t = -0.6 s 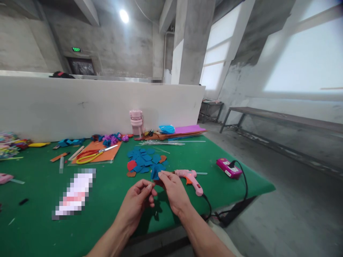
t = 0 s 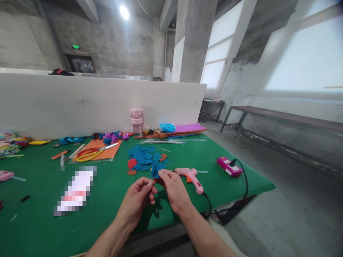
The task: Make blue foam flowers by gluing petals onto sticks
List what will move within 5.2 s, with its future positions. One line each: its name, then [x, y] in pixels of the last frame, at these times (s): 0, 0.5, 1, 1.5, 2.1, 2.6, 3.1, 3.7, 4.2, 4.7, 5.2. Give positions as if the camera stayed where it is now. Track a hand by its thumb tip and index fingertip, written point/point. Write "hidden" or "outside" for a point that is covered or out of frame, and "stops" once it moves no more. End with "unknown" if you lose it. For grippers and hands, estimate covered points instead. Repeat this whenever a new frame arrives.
thin flower stick: [153, 184] [153, 185] [153, 184] [152, 186] [151, 194] [151, 195] [152, 197] [152, 198] [148, 191] stops
blue foam petal: [155, 172] [155, 172] [155, 170] [153, 172] [150, 173] stops
left hand: [154, 183]/[154, 186] [154, 183]/[154, 186] [154, 183]/[154, 185] [154, 182]/[155, 184] [146, 176]/[148, 176] [145, 175]/[149, 175] [147, 178]/[150, 175] [148, 179]/[149, 177] [147, 179]/[147, 178] [147, 179]/[147, 180] [151, 179]/[150, 181]
right hand: [160, 171]/[158, 178] [160, 171]/[157, 178] [154, 176]/[153, 178] [151, 179]/[150, 181] [148, 182]/[148, 184] [149, 181]/[148, 183] [149, 183]/[148, 185] [149, 183]/[149, 186] [147, 184]/[147, 180] [148, 181]/[150, 181] [150, 180]/[153, 183]

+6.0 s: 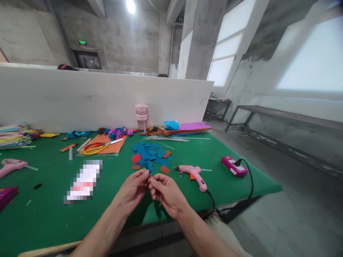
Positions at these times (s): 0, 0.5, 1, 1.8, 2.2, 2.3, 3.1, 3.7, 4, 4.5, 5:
blue foam petal: [150, 168] [148, 167] [147, 168] [149, 170] [148, 169] [148, 169] [145, 169] [148, 171] [146, 170] [143, 169] [142, 168]
right hand: [151, 179]/[151, 182] [151, 180]/[150, 182] [151, 181]/[150, 182] [151, 181]/[149, 184] [150, 182]/[149, 185] [150, 182]/[149, 185] [149, 184]/[148, 187] [149, 184]/[146, 188] [147, 186]/[145, 191] stops

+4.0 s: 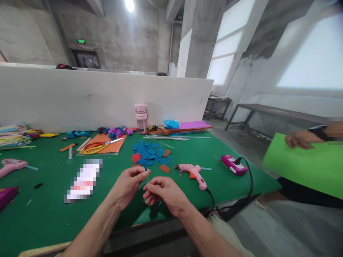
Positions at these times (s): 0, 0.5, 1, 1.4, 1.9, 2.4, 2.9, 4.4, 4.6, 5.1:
thin flower stick: [148, 182] [148, 180] [148, 180] [147, 181] [150, 180] [148, 181] [151, 180] [157, 182] [157, 182] [153, 180]
blue foam petal: [146, 169] [143, 168] [142, 167] [143, 168] [148, 169] [146, 169] [151, 170] [161, 171] [161, 171] [156, 168]
left hand: [149, 173]/[147, 176] [149, 174]/[145, 176] [148, 173]/[145, 176] [149, 173]/[145, 177] [149, 171]/[152, 170] [149, 175]/[146, 178] [151, 174]/[154, 173] [160, 182]/[158, 188] [160, 182]/[158, 187] [157, 177]/[156, 181]
right hand: [147, 185]/[145, 190] [147, 185]/[145, 189] [146, 187]/[144, 191] [147, 185]/[146, 190] [150, 183]/[146, 187] [148, 186]/[145, 191] [151, 181]/[147, 186] [157, 174]/[155, 178] [157, 175]/[156, 180] [167, 165]/[164, 173]

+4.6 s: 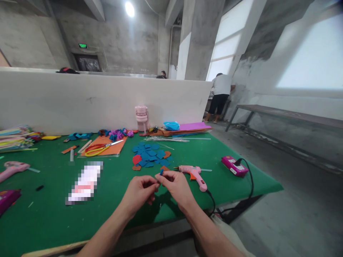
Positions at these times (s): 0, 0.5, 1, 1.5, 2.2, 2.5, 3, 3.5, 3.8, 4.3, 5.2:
left hand: [161, 184]/[159, 189] [157, 178]/[156, 182] [162, 183]/[159, 186] [160, 181]/[158, 185] [161, 182]/[159, 185] [161, 182]/[158, 185] [161, 182]/[160, 184] [161, 179]/[158, 184] [162, 180]/[160, 185] [160, 180]/[159, 184] [133, 164]/[130, 177]
right hand: [158, 176]/[156, 182] [168, 166]/[165, 174] [159, 174]/[159, 178] [161, 172]/[156, 176] [161, 173]/[158, 175] [162, 172]/[157, 178] [159, 173]/[158, 178] [158, 175]/[156, 177] [159, 175]/[159, 178] [159, 174]/[156, 177] [161, 175]/[159, 176]

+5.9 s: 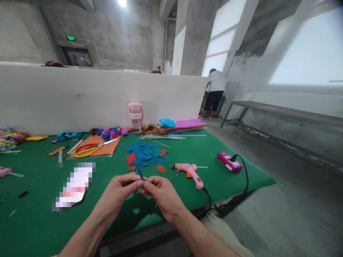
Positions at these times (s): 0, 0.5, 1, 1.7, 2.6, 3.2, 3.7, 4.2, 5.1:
thin flower stick: [146, 186] [142, 185] [165, 167] [149, 175] [147, 183] stops
blue foam petal: [141, 175] [136, 175] [160, 166] hidden [151, 182] [150, 181] [150, 180] hidden hidden
blue foam petal: hidden hidden [144, 163] [154, 173] [147, 190] stops
pink hot glue gun: [191, 171] [191, 171] [191, 171] [191, 171] [191, 172] [183, 162] [175, 175] [166, 181] [163, 183]
left hand: [145, 183]/[144, 188] [144, 177]/[147, 179] [145, 165]/[146, 163] [149, 173]/[149, 175] [146, 185]/[143, 187] stops
right hand: [144, 183]/[142, 187] [142, 185]/[138, 185] [169, 161]/[164, 164] [155, 175]/[157, 174] [197, 168]/[202, 174] [186, 173]/[185, 170] [173, 176]/[169, 181] [166, 187]/[166, 191] [162, 189]/[161, 191]

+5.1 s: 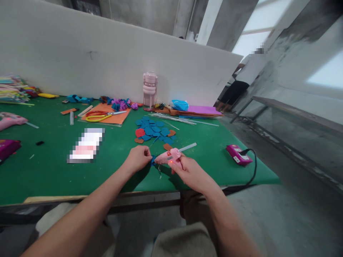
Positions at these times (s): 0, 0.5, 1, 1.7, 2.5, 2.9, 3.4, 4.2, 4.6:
right hand: [171, 163]/[168, 164] [171, 163]/[167, 161] [171, 162]/[167, 160] [171, 162]/[166, 158] [172, 162]/[170, 163] [173, 161]/[171, 164] [174, 161]/[172, 162] [176, 160]/[173, 159] [170, 163]/[167, 157]

